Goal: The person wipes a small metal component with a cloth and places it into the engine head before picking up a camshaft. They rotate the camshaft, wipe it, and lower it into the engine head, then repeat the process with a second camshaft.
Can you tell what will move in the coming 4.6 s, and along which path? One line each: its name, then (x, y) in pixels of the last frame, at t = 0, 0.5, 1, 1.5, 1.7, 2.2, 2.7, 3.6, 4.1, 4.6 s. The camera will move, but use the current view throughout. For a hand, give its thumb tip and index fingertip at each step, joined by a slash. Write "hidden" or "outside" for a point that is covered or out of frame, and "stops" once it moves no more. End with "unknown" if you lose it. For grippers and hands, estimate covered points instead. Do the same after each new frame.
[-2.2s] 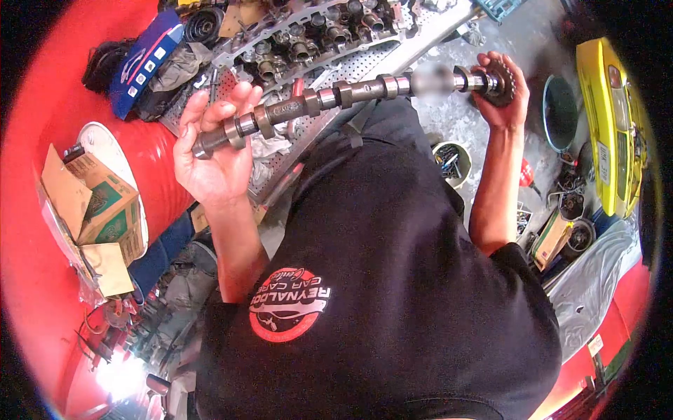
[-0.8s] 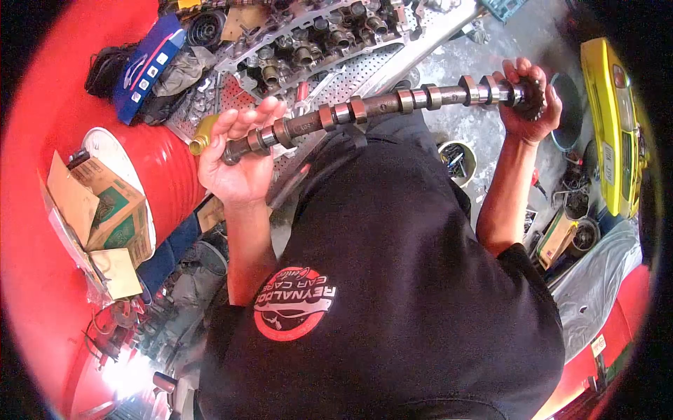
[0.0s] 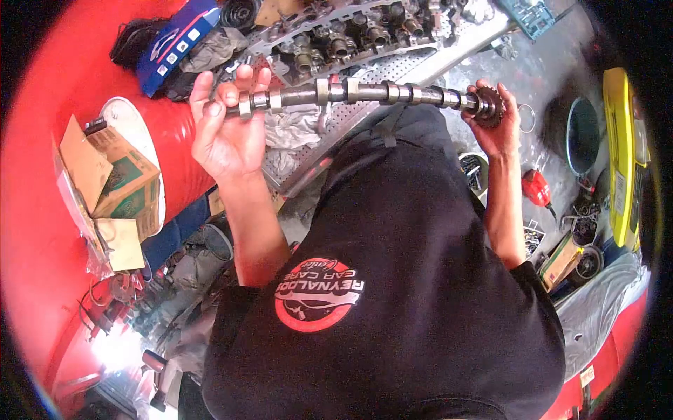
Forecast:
steel camshaft with sprocket: (368, 92) (340, 91) (341, 102) (377, 103) (397, 97) (414, 96) (413, 105) (410, 115) (412, 116) (419, 112)
left hand: (210, 109)/(204, 77) (224, 88)/(196, 54) (345, 88)/(346, 82) (489, 132)/(486, 117) (519, 115)/(502, 117) (531, 136)/(540, 112) (348, 96)/(341, 95) (360, 96)/(350, 99) (360, 95)/(350, 98) (344, 94)/(338, 100)
right hand: (502, 87)/(481, 84) (411, 81)/(394, 89) (391, 80)/(389, 80) (414, 143)/(438, 90) (458, 133)/(477, 107) (500, 126)/(495, 126) (489, 132)/(481, 132) (476, 145)/(469, 145) (477, 152)/(472, 145) (495, 147)/(496, 141)

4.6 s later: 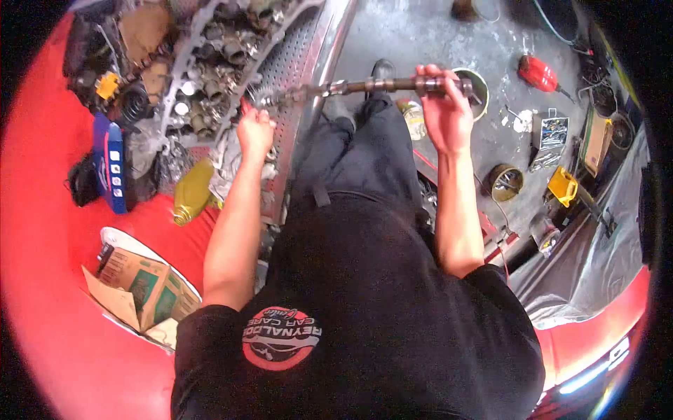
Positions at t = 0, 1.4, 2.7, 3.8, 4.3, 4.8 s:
steel camshaft with sprocket: (339, 89) (178, 234) (270, 169) (228, 185) (195, 219) (257, 130)
left hand: (264, 113)/(264, 121) (177, 236)/(161, 245) (200, 261)/(198, 257) (169, 293)/(173, 283) (181, 295)/(186, 291) (249, 181)/(243, 179)
right hand: (451, 82)/(447, 73) (240, 181)/(223, 146) (349, 54)/(346, 64) (348, 17)/(330, 25) outside (151, 75)/(170, 90)

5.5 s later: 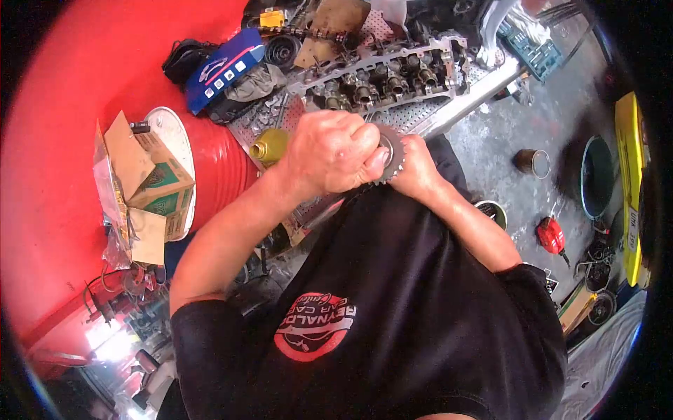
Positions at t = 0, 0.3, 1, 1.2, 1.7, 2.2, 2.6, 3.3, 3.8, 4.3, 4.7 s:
steel camshaft with sprocket: (387, 153) (378, 162) (355, 158) (353, 155) (364, 163) (423, 154) (450, 154) (455, 94) (395, 125) (397, 151) (397, 123)
left hand: (379, 152)/(357, 147) (367, 156)/(345, 160) (335, 151)/(318, 151) (334, 155)/(326, 150) (349, 168)/(339, 156) (372, 180)/(347, 156) (400, 209)/(389, 200) (326, 141)/(338, 132) (286, 170)/(275, 157) (332, 184)/(327, 174) (329, 150)/(327, 145)
right hand: (373, 160)/(374, 143) (362, 165)/(364, 144) (351, 161)/(352, 143) (351, 161)/(349, 142) (364, 170)/(356, 149) (446, 102)/(445, 115) (499, 80)/(495, 96) (502, 67)/(479, 63) (443, 104)/(427, 109) (463, 109)/(463, 122) (461, 93)/(464, 102)

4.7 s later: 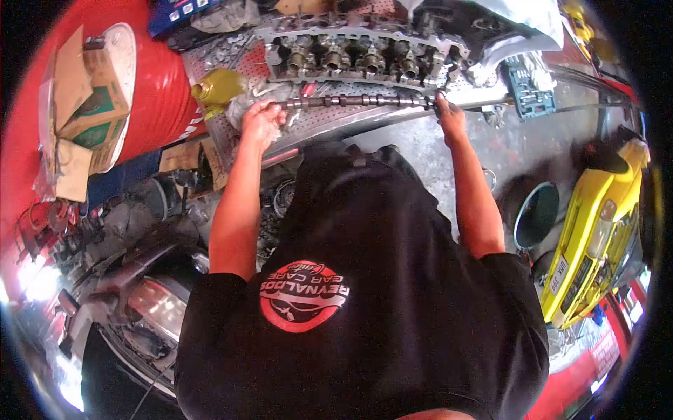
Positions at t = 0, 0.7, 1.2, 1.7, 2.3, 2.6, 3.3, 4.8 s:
steel camshaft with sprocket: (357, 101) (363, 79) stops
left hand: (276, 106)/(276, 100) (278, 78)/(276, 73) (279, 75)/(269, 73) (280, 76)/(268, 76) (281, 75)/(268, 75) (281, 75)/(270, 75) (280, 72)/(273, 74) (277, 67)/(279, 72)
right hand: (438, 96)/(436, 105) (437, 82)/(442, 91) (437, 88)/(446, 88) (437, 89)/(447, 89) (430, 79)/(434, 80) (445, 94)/(452, 94) (440, 90)/(444, 88) (435, 83)/(435, 88)

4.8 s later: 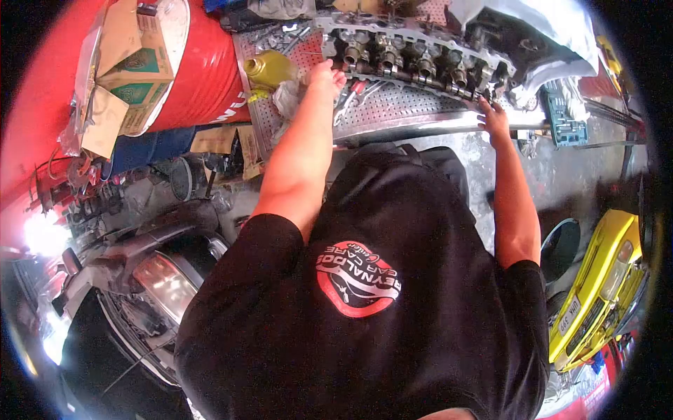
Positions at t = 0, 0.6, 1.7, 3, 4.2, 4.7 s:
steel camshaft with sprocket: (412, 81) (414, 78) (420, 80) (414, 79) (432, 82) (432, 82)
left hand: (330, 60)/(331, 65) (334, 60)/(329, 68) (335, 63)/(333, 66) (339, 64)/(321, 67) (348, 182)/(339, 176) (406, 243)/(401, 248)
right hand: (481, 97)/(481, 103) (483, 95)/(488, 112) (484, 93)/(486, 109) (485, 99)/(483, 107) (484, 198)/(480, 203) (489, 214)/(474, 209)

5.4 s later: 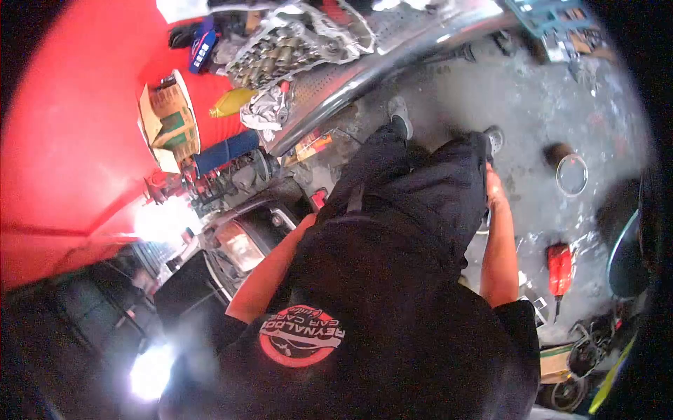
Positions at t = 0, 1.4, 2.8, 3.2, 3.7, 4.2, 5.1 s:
steel camshaft with sprocket: (282, 69) (280, 72) (273, 73) (270, 74) (270, 74) (267, 75) (288, 69)
left hand: (332, 218)/(336, 221) (258, 82)/(263, 85) (253, 83)/(254, 85) (255, 81)/(257, 84) (257, 83)/(257, 87) (259, 85)/(260, 90) (340, 184)/(349, 193)
right hand: (485, 159)/(473, 167) (340, 40)/(355, 44) (345, 37)/(363, 49) (339, 40)/(350, 49) (338, 39)/(344, 47) (346, 52)/(348, 59) (457, 151)/(467, 144)

